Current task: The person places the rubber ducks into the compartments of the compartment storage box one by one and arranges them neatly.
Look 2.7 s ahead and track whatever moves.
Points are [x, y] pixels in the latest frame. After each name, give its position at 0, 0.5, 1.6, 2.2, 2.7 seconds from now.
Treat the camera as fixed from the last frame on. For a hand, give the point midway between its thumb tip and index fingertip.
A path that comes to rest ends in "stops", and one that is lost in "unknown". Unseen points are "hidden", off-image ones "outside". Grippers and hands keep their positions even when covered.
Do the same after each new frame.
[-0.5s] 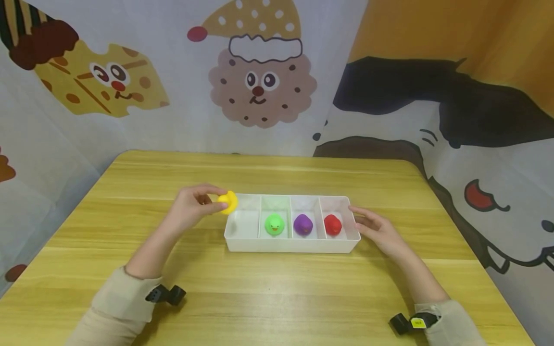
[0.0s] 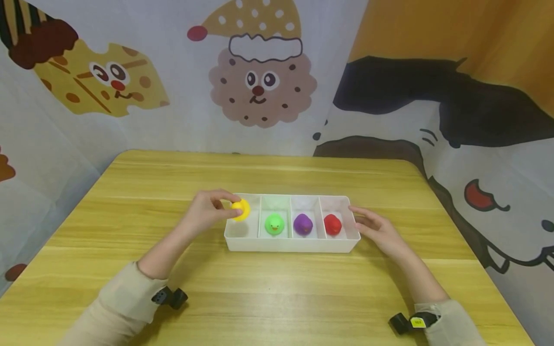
yellow rubber duck: [241, 210] [243, 216] [246, 225] stops
left hand: [242, 208] [246, 214] [250, 221] stops

